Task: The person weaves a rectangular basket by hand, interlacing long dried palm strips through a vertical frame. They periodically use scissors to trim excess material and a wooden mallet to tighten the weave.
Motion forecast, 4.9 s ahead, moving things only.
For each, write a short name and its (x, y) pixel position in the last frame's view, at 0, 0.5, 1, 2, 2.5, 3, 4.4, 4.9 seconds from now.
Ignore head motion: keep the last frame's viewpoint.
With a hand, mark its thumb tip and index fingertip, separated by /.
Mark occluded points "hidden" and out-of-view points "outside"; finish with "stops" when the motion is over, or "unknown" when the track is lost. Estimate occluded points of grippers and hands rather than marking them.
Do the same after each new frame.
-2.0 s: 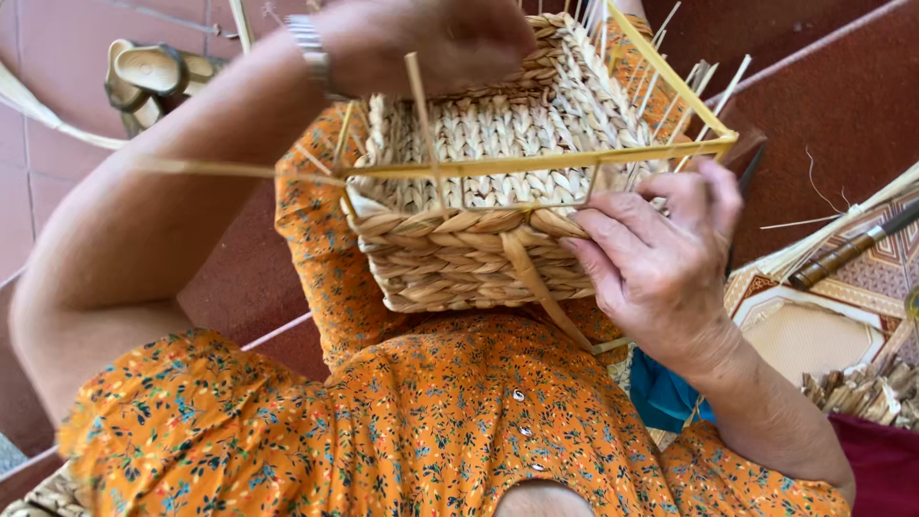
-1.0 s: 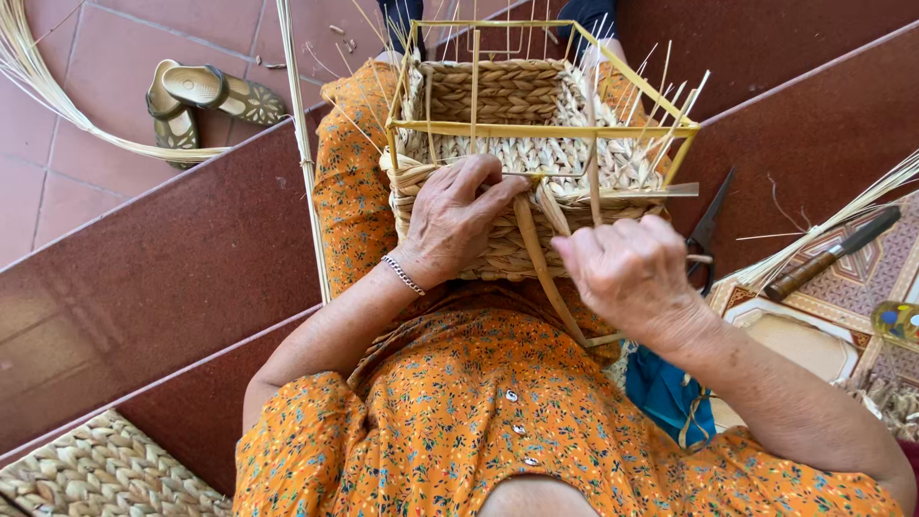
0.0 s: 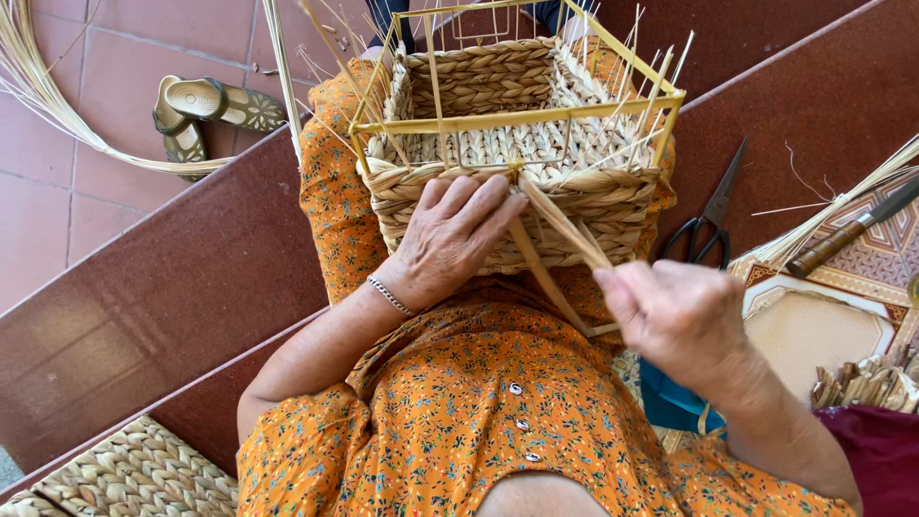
rectangular woven basket with yellow frame: (505, 146) (504, 150) (510, 154) (520, 153) (522, 150) (513, 192) (519, 186) (563, 170)
left hand: (491, 231)/(520, 193) (525, 193)/(532, 170) (519, 172)/(515, 149) (585, 201)/(571, 172) (557, 184)/(536, 183) (496, 192)/(491, 187) (482, 197)/(481, 185) (548, 208)/(558, 197)
right hand: (603, 276)/(624, 288) (598, 261)/(614, 261) (571, 201)/(574, 176) (690, 175)/(692, 180) (632, 177)/(672, 187) (712, 295)/(707, 306) (862, 408)/(861, 413) (817, 209)/(835, 210)

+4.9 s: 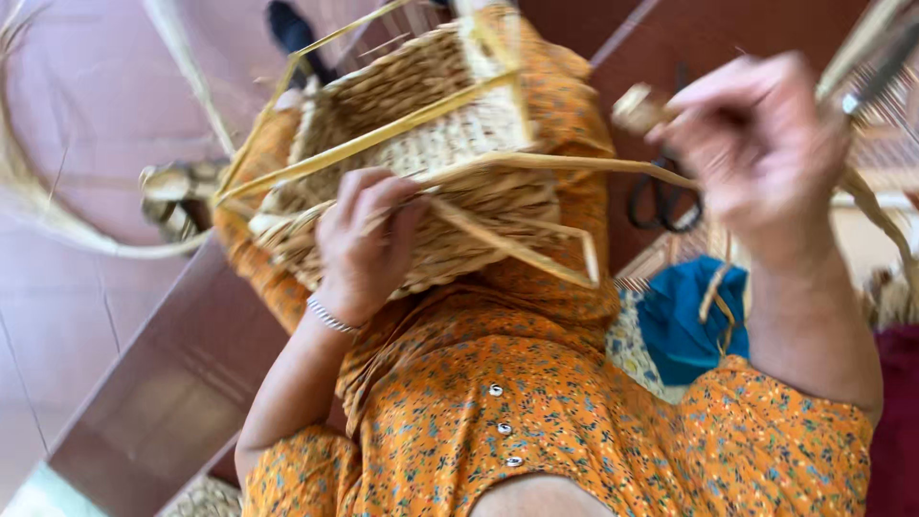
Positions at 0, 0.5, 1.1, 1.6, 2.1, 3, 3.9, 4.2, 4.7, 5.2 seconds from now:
rectangular woven basket with yellow frame: (409, 158) (383, 139) (386, 138) (387, 144) (394, 138) (397, 143) (392, 136) (391, 136) (393, 142) (390, 148)
long dried palm strip: (847, 180) (667, 54) (667, 100) (678, 81) (805, 119) (752, 178) (593, 105) outside (611, 197) (585, 147)
left hand: (414, 200)/(409, 188) (434, 215)/(428, 196) (448, 147)/(432, 86) (445, 169)/(482, 110) (509, 184)/(490, 148) (486, 127)/(461, 85) (521, 167)/(505, 150) (492, 161)/(500, 138) (502, 123)/(462, 70) (505, 180)/(509, 120)
right hand: (674, 116)/(697, 110) (441, 164)/(455, 151) (488, 218)/(492, 177) (511, 192)/(503, 158) (524, 133)/(527, 122) (539, 143)/(573, 124) (556, 65)/(569, 69) (529, 106)/(563, 82) (547, 139)/(566, 115) (591, 162)/(582, 135)

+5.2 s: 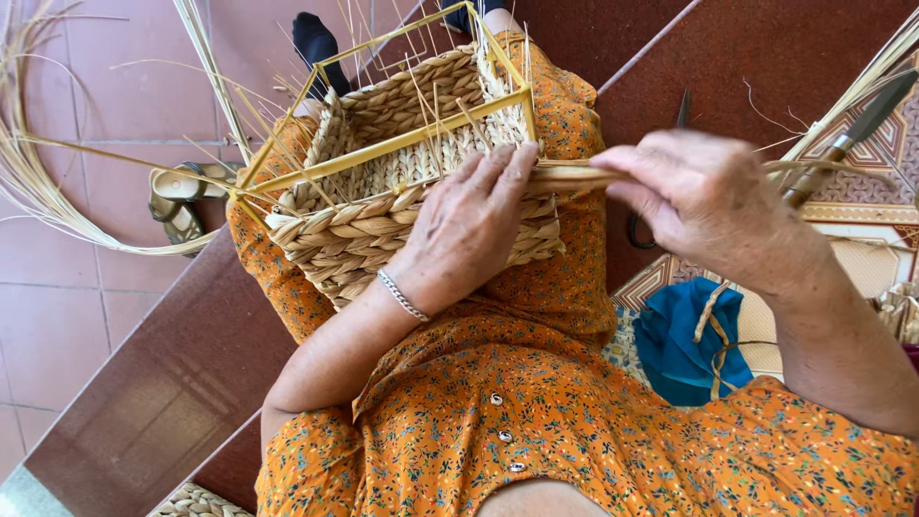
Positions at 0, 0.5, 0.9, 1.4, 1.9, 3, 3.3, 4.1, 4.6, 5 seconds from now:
rectangular woven basket with yellow frame: (409, 165) (401, 167) (407, 166) (414, 167) (416, 160) (400, 194) (393, 172) (389, 165) (382, 169) (357, 172)
black-handled scissors: (681, 126) (681, 126) (681, 126) (681, 126) hidden (673, 203) (666, 175) (508, 237) (456, 231) (551, 224)
long dried palm strip: (596, 175) (588, 189) (594, 191) (542, 184) stops
left hand: (516, 202)/(525, 145) (515, 140)/(503, 133) (537, 176)/(529, 148) (390, 257)/(400, 240) (348, 224)/(331, 193) (418, 256)/(420, 251) (417, 264)/(428, 233) (400, 194)/(401, 175) (404, 177)/(402, 169) (322, 171)/(318, 159)
right hand: (600, 190)/(593, 163) (536, 119)/(527, 103) (535, 120)/(507, 104) (624, 101)/(597, 89) (691, 62)/(639, 83) (678, 198)/(673, 196) (660, 211)/(700, 185) (554, 268)/(575, 204) (529, 247)/(533, 180) (575, 254)/(618, 178)

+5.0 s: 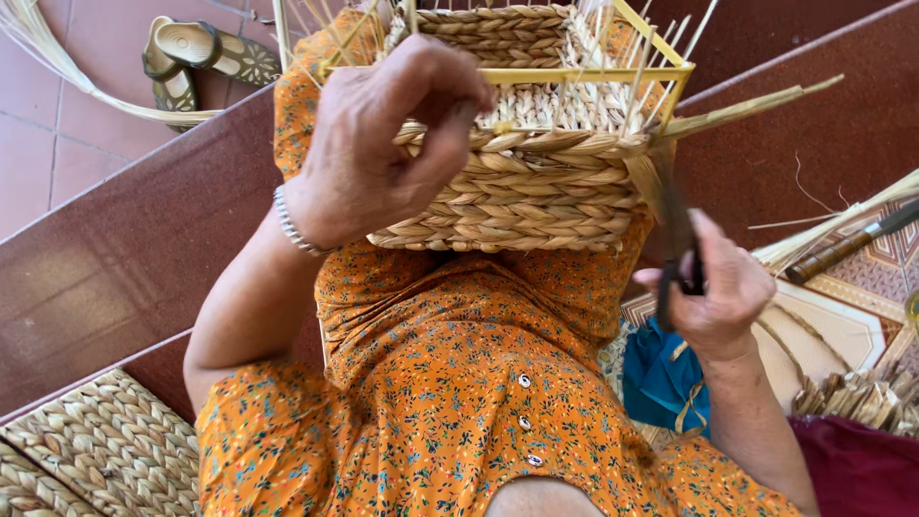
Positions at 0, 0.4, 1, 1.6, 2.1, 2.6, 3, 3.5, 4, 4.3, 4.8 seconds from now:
rectangular woven basket with yellow frame: (505, 122) (497, 132) (494, 135) (507, 141) (497, 133) (484, 136) (481, 138) (489, 133) (489, 133) (489, 136) (479, 144)
black-handled scissors: (678, 237) (688, 261) (683, 267) (677, 252) (657, 226) (666, 225) (661, 227) (734, 250) (750, 204) (726, 181) (725, 187)
left hand: (463, 108)/(478, 95) (608, 157)/(609, 146) (604, 153)/(582, 142) (571, 164)/(591, 150) (586, 163)/(596, 151) (588, 148)/(604, 131) (585, 146)/(591, 135) (505, 180)/(507, 170) (371, 187)/(361, 183) (450, 195)/(450, 182) (587, 263)/(614, 227)
right hand: (628, 265)/(697, 207) (648, 295)/(719, 250) (647, 298)/(712, 254) (646, 284)/(712, 239) (648, 267)/(689, 209) (654, 255)/(698, 202) (638, 264)/(694, 211) (702, 264)/(754, 237) (722, 223)/(750, 214) (703, 209)/(745, 170) (699, 219)/(740, 190)

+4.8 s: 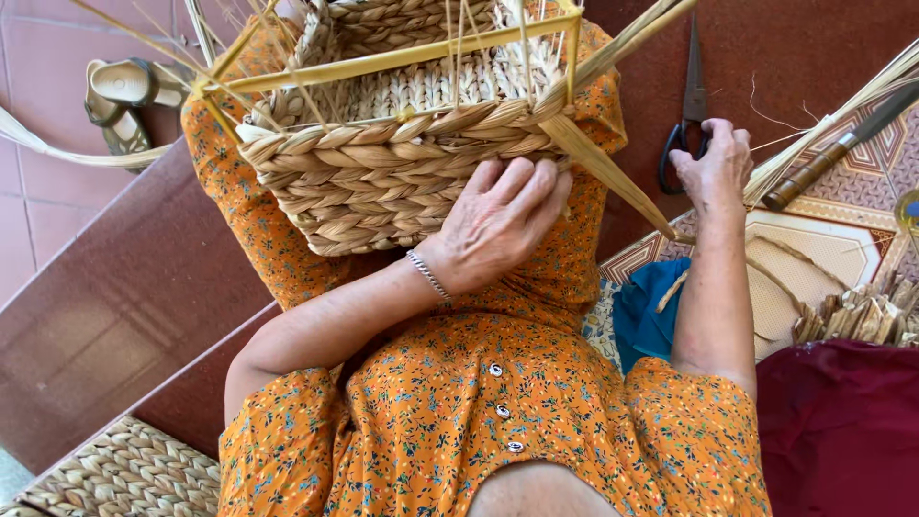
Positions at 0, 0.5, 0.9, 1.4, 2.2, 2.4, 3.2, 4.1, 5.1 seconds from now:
rectangular woven basket with yellow frame: (409, 115) (407, 115) (413, 117) (413, 119) (418, 102) (418, 98) (416, 98) (400, 90) (393, 99)
black-handled scissors: (694, 112) (724, 112) (633, 235) (591, 232) (628, 256) (635, 251) (614, 251) (617, 263) (617, 263)
long dried palm strip: (625, 187) (625, 187) (625, 187) (625, 187) (625, 187) (625, 187) (625, 187) (625, 187) (603, 173)
left hand: (541, 219)/(561, 175) (511, 189)/(528, 161) (515, 185)/(514, 173) (526, 213)/(529, 201) (419, 147)/(408, 109) (455, 148)/(456, 91) (324, 144)/(319, 118) (406, 154)/(404, 111) (499, 137)/(525, 78)
right hand: (672, 151)/(710, 112) (704, 131)/(727, 108) (609, 259)/(658, 214) (583, 252)/(613, 210) (605, 286)/(646, 246) (611, 282)/(653, 241) (617, 270)/(636, 248) (509, 147)/(530, 98) (557, 90)/(574, 63)

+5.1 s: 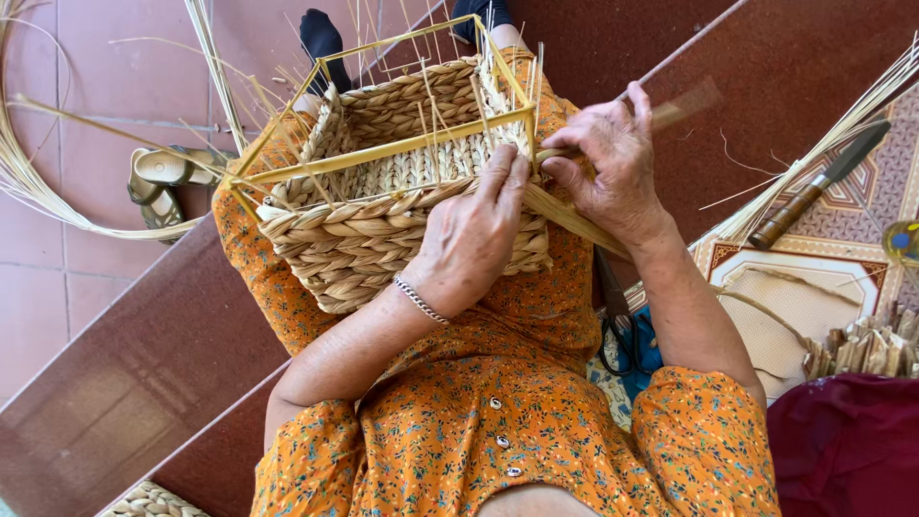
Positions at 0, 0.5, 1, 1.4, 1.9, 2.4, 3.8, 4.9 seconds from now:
rectangular woven basket with yellow frame: (402, 175) (410, 178) (409, 179) (366, 185) (374, 154) (410, 85) (362, 68) (362, 65)
long dried palm strip: (592, 230) (578, 228) (770, 160) (540, 156) (389, 106) (405, 64) (443, 10) (340, 107)
left hand: (495, 204)/(514, 155) (540, 179)/(527, 179) (547, 166)/(516, 188) (492, 158)/(473, 180) (175, 113)/(192, 129) (203, 92)/(213, 106) (276, 119)/(263, 97) (295, 111)/(305, 90)
right hand: (542, 163)/(556, 139) (572, 187)/(588, 170) (600, 144)/(610, 135) (562, 153)/(567, 163) (536, 68)/(555, 67) (537, 32)/(568, 28) (322, 73)/(331, 54) (316, 100)/(317, 87)

